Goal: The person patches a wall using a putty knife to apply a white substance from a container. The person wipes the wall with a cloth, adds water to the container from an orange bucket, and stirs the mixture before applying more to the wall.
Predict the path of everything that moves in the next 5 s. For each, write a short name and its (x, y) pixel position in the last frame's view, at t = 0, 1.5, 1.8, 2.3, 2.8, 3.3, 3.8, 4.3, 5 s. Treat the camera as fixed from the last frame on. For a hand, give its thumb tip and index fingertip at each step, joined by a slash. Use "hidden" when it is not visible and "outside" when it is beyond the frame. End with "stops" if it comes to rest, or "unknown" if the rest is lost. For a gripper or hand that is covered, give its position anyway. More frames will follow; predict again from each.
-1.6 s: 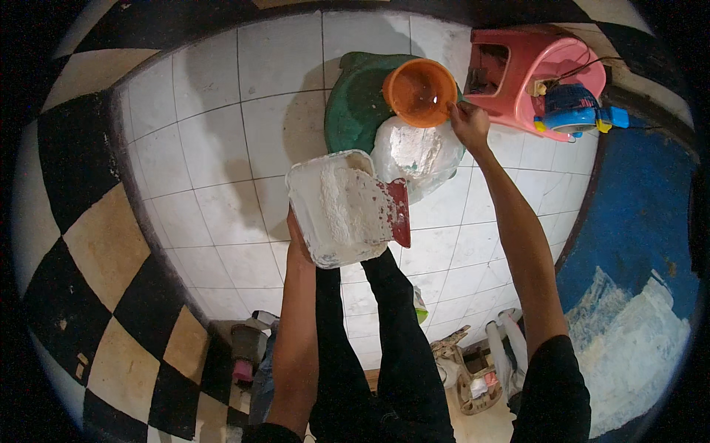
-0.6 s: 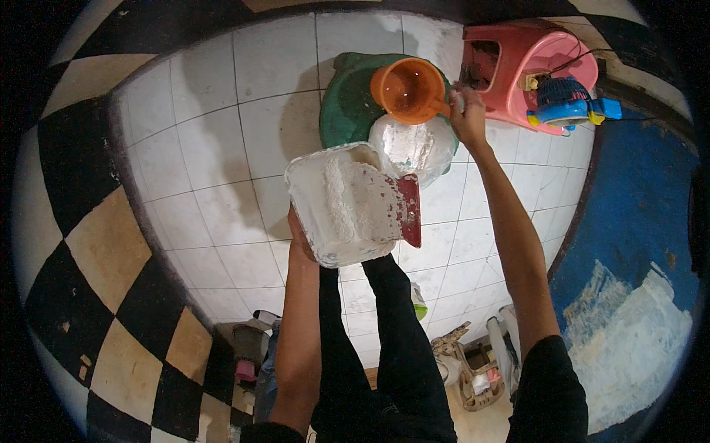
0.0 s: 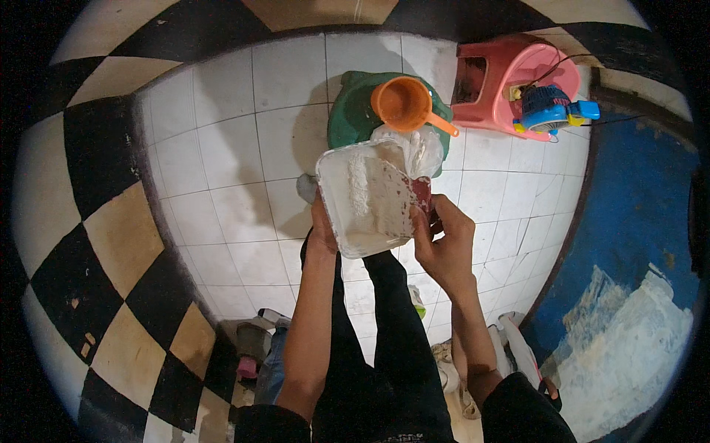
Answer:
rectangular plastic putty container: (364, 198) (359, 412) (246, 398) (179, 433) (157, 420) (85, 344) hidden hidden hidden
red plastic putty knife: (399, 199) hidden hidden outside outside hidden hidden hidden hidden
left hand: (318, 178)/(347, 167) (243, 418)/(333, 384) (170, 393)/(198, 349) (114, 392)/(126, 410) (100, 383)/(98, 381) (58, 326)/(45, 281) unknown

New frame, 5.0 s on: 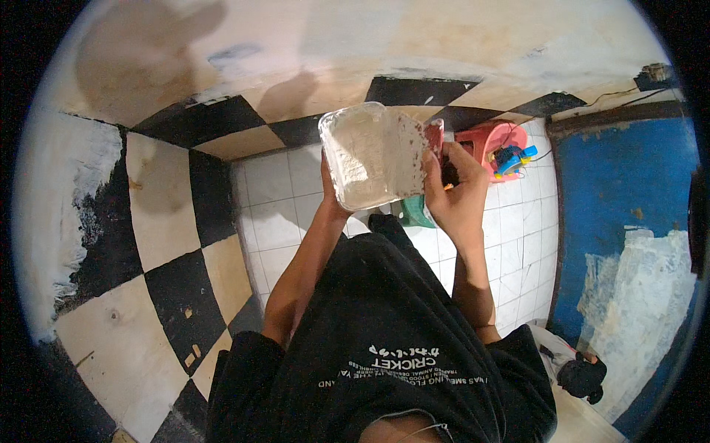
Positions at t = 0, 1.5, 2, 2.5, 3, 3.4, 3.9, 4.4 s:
rectangular plastic putty container: (361, 156) (434, 143) (424, 139) (424, 143) (434, 146) (437, 147) stops
red plastic putty knife: (413, 155) (479, 129) (463, 131) (462, 131) (457, 135) (461, 133) (460, 137) (464, 138)
left hand: (328, 143)/(363, 131) (402, 116)/(430, 113) (388, 114)/(419, 109) (387, 122)/(414, 115) (406, 127)/(430, 119) (402, 132)/(431, 118) (405, 133)/(436, 120) (408, 131)/(440, 119)
right hand: (431, 159)/(434, 163) (492, 128)/(493, 130) (473, 125)/(472, 126) (473, 125)/(474, 127) (461, 137)/(464, 140) (467, 135)/(469, 134) (465, 138)/(470, 143) (471, 137)/(475, 142)

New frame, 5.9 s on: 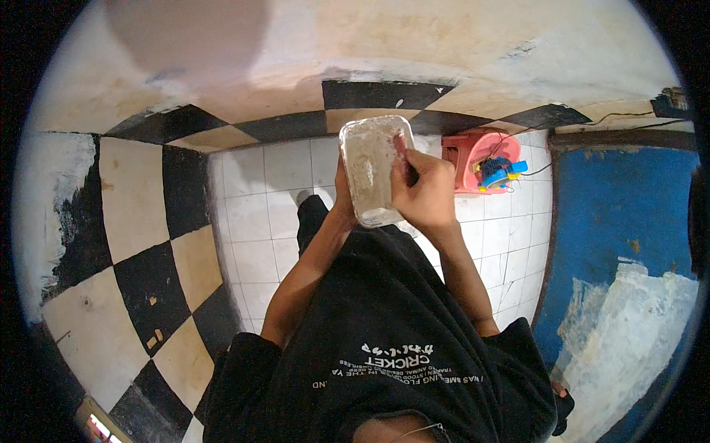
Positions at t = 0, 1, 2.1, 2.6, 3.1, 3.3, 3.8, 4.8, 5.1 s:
red plastic putty knife: (396, 163) (393, 165) (392, 161) (389, 153) (389, 143) (384, 144) (385, 138) (389, 129) (377, 136)
right hand: (398, 163)/(404, 169) (398, 172)/(404, 171) (397, 163)/(402, 164) (396, 164)/(397, 159) (399, 160)/(398, 148) (391, 167)/(388, 156) (386, 158)/(389, 151) (395, 132)/(399, 137) (381, 143)/(387, 146)

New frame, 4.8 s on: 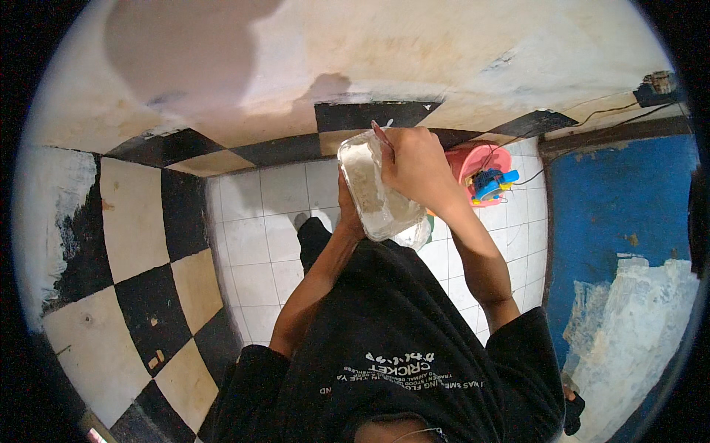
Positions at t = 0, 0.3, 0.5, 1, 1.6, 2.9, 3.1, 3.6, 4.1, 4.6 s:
red plastic putty knife: (382, 144) (371, 152) (375, 154) (377, 158) (377, 164) (383, 168) (377, 166) (385, 167) (365, 183) (389, 171)
right hand: (387, 147)/(392, 152) (375, 157)/(381, 160) (378, 160)/(384, 164) (380, 168)/(385, 168) (379, 186)/(381, 182) (383, 175)/(389, 181) (384, 168)/(389, 171) (385, 172)/(389, 179) (372, 187)/(376, 188) (393, 169)/(399, 174)

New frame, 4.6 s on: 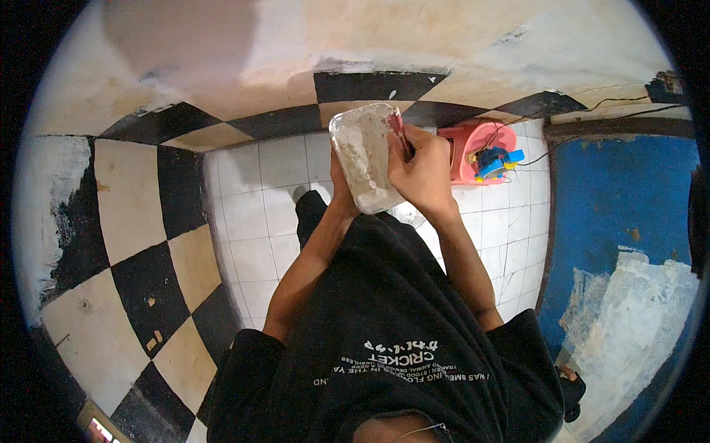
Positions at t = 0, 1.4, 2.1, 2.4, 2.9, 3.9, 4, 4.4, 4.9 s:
red plastic putty knife: (388, 142) (383, 157) (398, 146) (400, 160) (399, 151) (394, 141) (369, 150) (380, 149) (404, 157)
right hand: (393, 140)/(399, 145) (395, 161)/(398, 159) (404, 160)/(413, 146) (409, 171)/(412, 164) (406, 165)/(412, 155) (392, 144)/(400, 147) (371, 154)/(380, 155) (390, 161)/(396, 161) (412, 166)/(416, 165)

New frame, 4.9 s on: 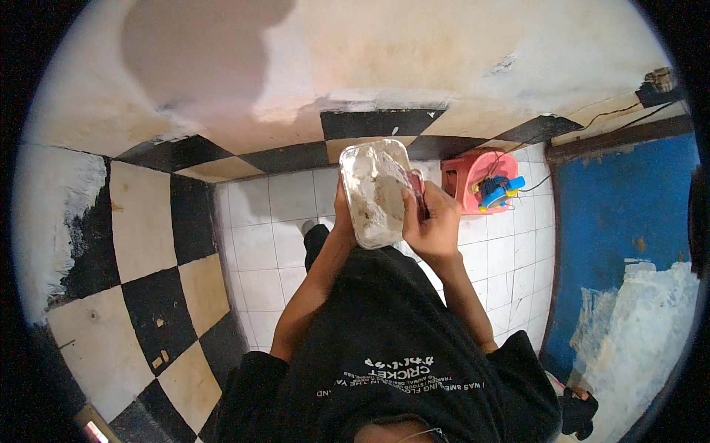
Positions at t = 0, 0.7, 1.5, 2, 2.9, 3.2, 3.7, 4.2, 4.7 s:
rectangular plastic putty container: (377, 193) (402, 184) (409, 185) (403, 185) (385, 188) (365, 193) stops
red plastic putty knife: (401, 188) (431, 188) (435, 197) (397, 180) (424, 205) (443, 209) (453, 213) stops
left hand: (347, 171)/(374, 162) (367, 158)/(400, 153) (378, 158)/(408, 158) (367, 169)/(400, 163) (357, 165)/(384, 159) (341, 183)/(358, 168) (340, 178)/(363, 166) (332, 180)/(356, 166) (323, 183)/(349, 169)
right hand: (408, 196)/(412, 195) (441, 189)/(442, 194) (441, 205)/(446, 199) (398, 199)/(404, 201) (456, 210)/(443, 199) (469, 225)/(453, 206) (476, 230)/(465, 211) (466, 223)/(464, 213) (460, 226)/(461, 217)

